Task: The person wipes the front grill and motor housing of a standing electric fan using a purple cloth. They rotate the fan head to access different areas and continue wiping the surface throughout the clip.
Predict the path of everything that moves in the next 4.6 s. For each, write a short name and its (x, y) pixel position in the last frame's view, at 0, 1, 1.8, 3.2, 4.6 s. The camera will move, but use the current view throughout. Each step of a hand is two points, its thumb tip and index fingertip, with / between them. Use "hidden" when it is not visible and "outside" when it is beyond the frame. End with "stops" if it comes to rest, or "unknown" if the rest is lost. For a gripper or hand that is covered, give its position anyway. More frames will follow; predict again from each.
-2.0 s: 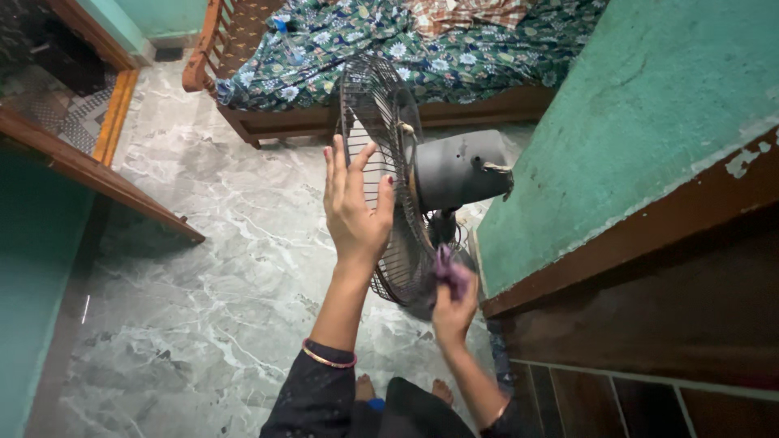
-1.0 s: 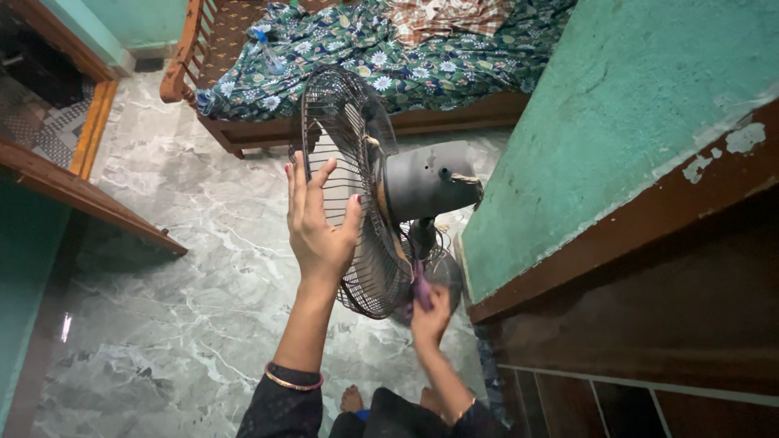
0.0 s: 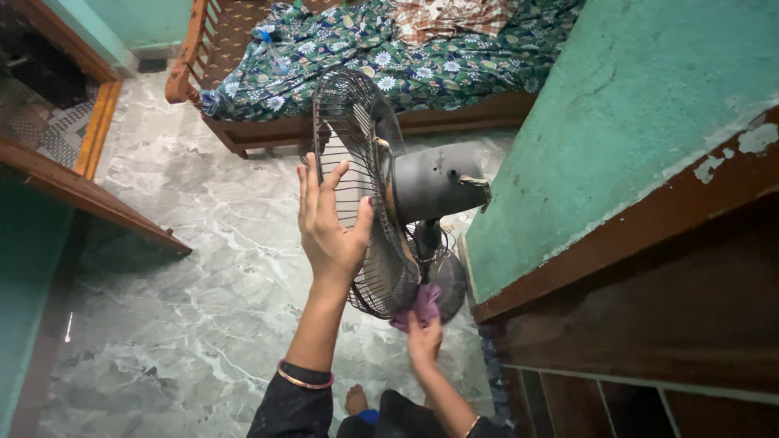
purple cloth: (420, 305) (345, 186) (342, 197) (339, 124) (325, 96)
black standing electric fan: (385, 195) (375, 200) (360, 197) (360, 194) (371, 203)
left hand: (365, 200)/(343, 166) (329, 195)/(310, 162) (339, 206)/(318, 168) (316, 145)/(310, 108) (317, 116)/(297, 86)
right hand: (412, 316)/(426, 309) (360, 225)/(351, 201) (351, 227)/(349, 203) (351, 139)/(337, 108) (355, 110)/(329, 85)

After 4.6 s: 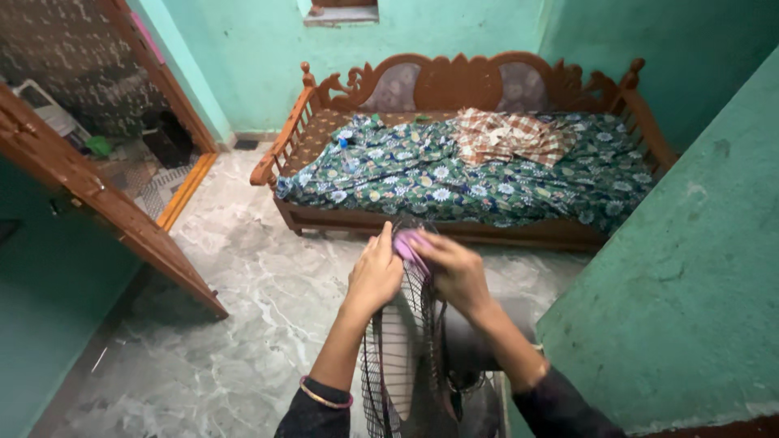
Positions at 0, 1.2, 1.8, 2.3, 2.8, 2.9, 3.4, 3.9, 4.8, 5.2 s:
purple cloth: (408, 246) (426, 209) (452, 254) (452, 274) (460, 261) (467, 225) (449, 231) (465, 283) (411, 225) (417, 264)
black standing electric fan: (426, 341) (437, 318) (442, 300) (444, 295) (446, 293) (447, 294) (446, 295) (450, 288) (430, 305) (424, 325)
left hand: (395, 253)/(383, 223) (411, 255)/(387, 218) (413, 250)/(386, 216) (416, 248)/(391, 212) (416, 250)/(393, 213) (416, 250)/(392, 213) (415, 252)/(393, 213) (419, 249)/(396, 211) (394, 226)/(370, 202) (390, 227)/(371, 203)
right hand: (430, 260)/(413, 240) (441, 217)/(424, 201) (456, 262)/(448, 249) (466, 278)/(450, 277) (473, 259)/(463, 250) (474, 233)/(467, 225) (456, 245)/(448, 229) (468, 289)/(458, 285) (424, 236)/(408, 217) (433, 292)/(415, 265)

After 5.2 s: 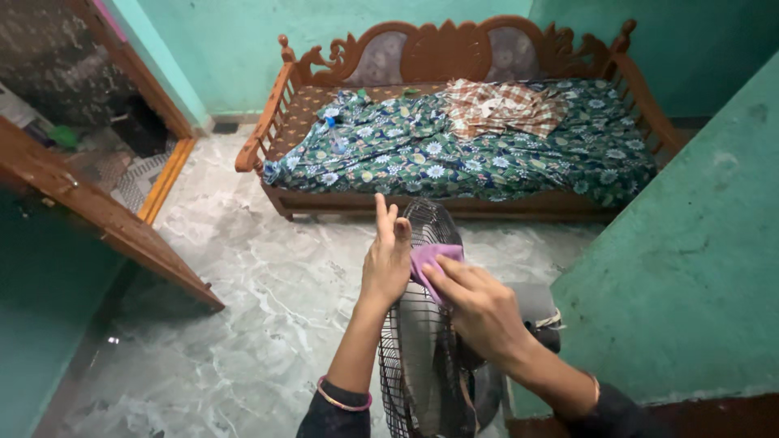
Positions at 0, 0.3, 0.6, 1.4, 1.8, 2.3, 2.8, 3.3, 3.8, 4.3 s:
purple cloth: (431, 262) (413, 257) (429, 276) (440, 330) (419, 376) (453, 386) (463, 344) (458, 352) (462, 373) (466, 388)
black standing electric fan: (441, 326) (438, 331) (437, 333) (444, 335) (436, 337) (443, 343) (445, 344) (442, 335) stops
left hand: (400, 223)/(375, 194) (375, 224)/(380, 192) (371, 226)/(377, 196) (423, 240)/(415, 209) (423, 239)/(416, 209) (421, 242)/(414, 212) (420, 243)/(412, 211) (420, 243)/(414, 212) stops
right hand: (449, 291)/(429, 263) (433, 281)/(416, 260) (449, 295)/(431, 273) (459, 349)/(445, 324) (427, 394)/(429, 377) (460, 393)/(465, 376) (461, 361)/(457, 338) (462, 367)/(454, 350) (471, 387)/(459, 363) (475, 411)/(465, 386)

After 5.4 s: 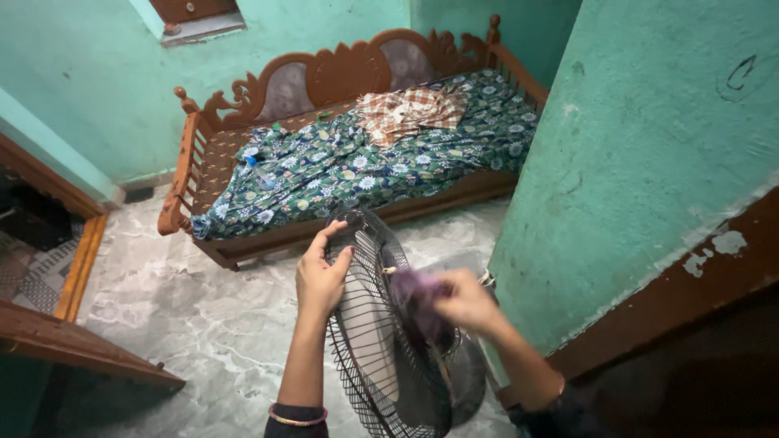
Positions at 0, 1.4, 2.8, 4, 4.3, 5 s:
purple cloth: (419, 296) (367, 238) (351, 353) (415, 407) (442, 390) (431, 370)
black standing electric fan: (402, 322) (388, 323) (383, 317) (396, 334) (402, 335) (397, 327)
left hand: (350, 248)/(342, 224) (340, 248)/(335, 223) (325, 240)/(328, 211) (394, 324)/(382, 286) (390, 324)/(377, 286) (385, 326)/(376, 293)
right hand: (427, 305)/(414, 291) (386, 248)/(372, 236) (353, 364)/(336, 347) (430, 413)/(421, 389) (440, 397)/(429, 368) (437, 373)/(425, 355)

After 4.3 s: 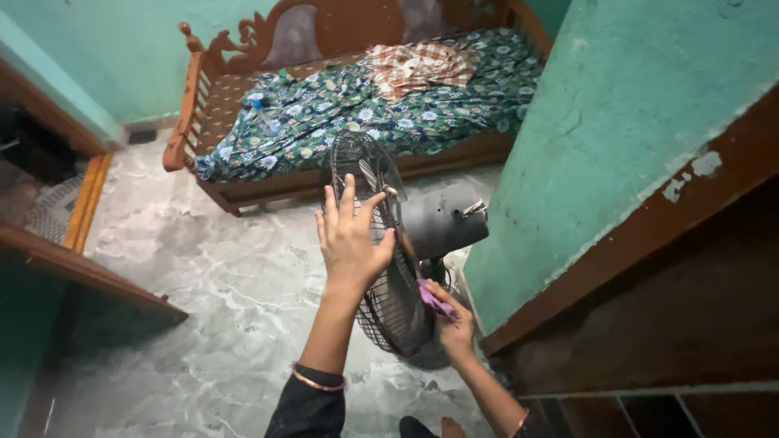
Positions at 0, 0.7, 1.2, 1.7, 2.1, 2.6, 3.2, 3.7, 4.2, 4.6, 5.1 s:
purple cloth: (437, 302) (429, 292) (434, 288) (447, 309) (454, 310) (476, 303) (416, 249) (415, 234) (415, 190) (422, 220) (443, 183)
left hand: (391, 232)/(381, 195) (386, 232)/(379, 200) (384, 232)/(380, 203) (385, 232)/(380, 203) (386, 233)/(380, 205) (384, 234)/(378, 204) (384, 237)/(379, 210) (386, 237)/(380, 209) (383, 235)/(381, 207) (388, 237)/(383, 211) (383, 238)/(381, 214)
right hand: (435, 309)/(426, 282) (433, 295)/(423, 278) (426, 287)/(417, 273) (445, 316)/(436, 294) (457, 301)/(445, 294) (468, 278)/(466, 281) (424, 244)/(423, 235) (428, 258)/(415, 232) (401, 209)/(401, 197) (414, 252)/(400, 224) (454, 185)/(447, 181)

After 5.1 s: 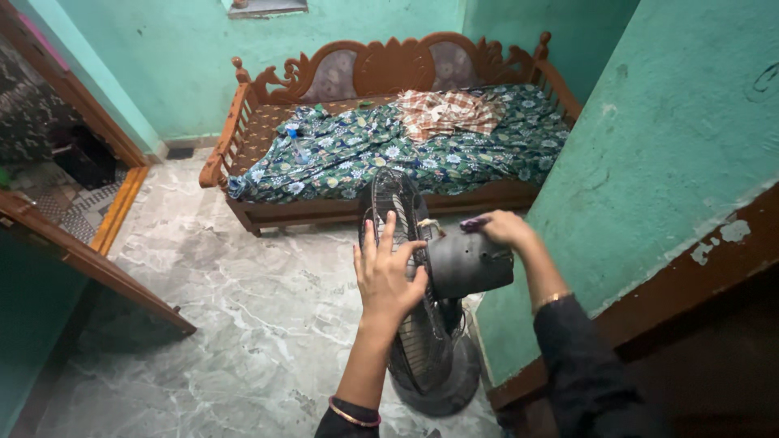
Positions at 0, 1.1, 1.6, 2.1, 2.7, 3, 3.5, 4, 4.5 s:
purple cloth: (473, 224) (451, 321) (442, 324) (442, 312) (447, 325) (442, 316) (431, 326) (409, 319) (425, 375)
right hand: (485, 227)/(477, 222) (481, 316)/(457, 309) (449, 328)/(442, 315) (452, 322)/(437, 304) (456, 325)/(433, 312) (447, 326)/(436, 305) (433, 360)/(425, 342) (416, 347)/(405, 331) (447, 379)/(442, 365)

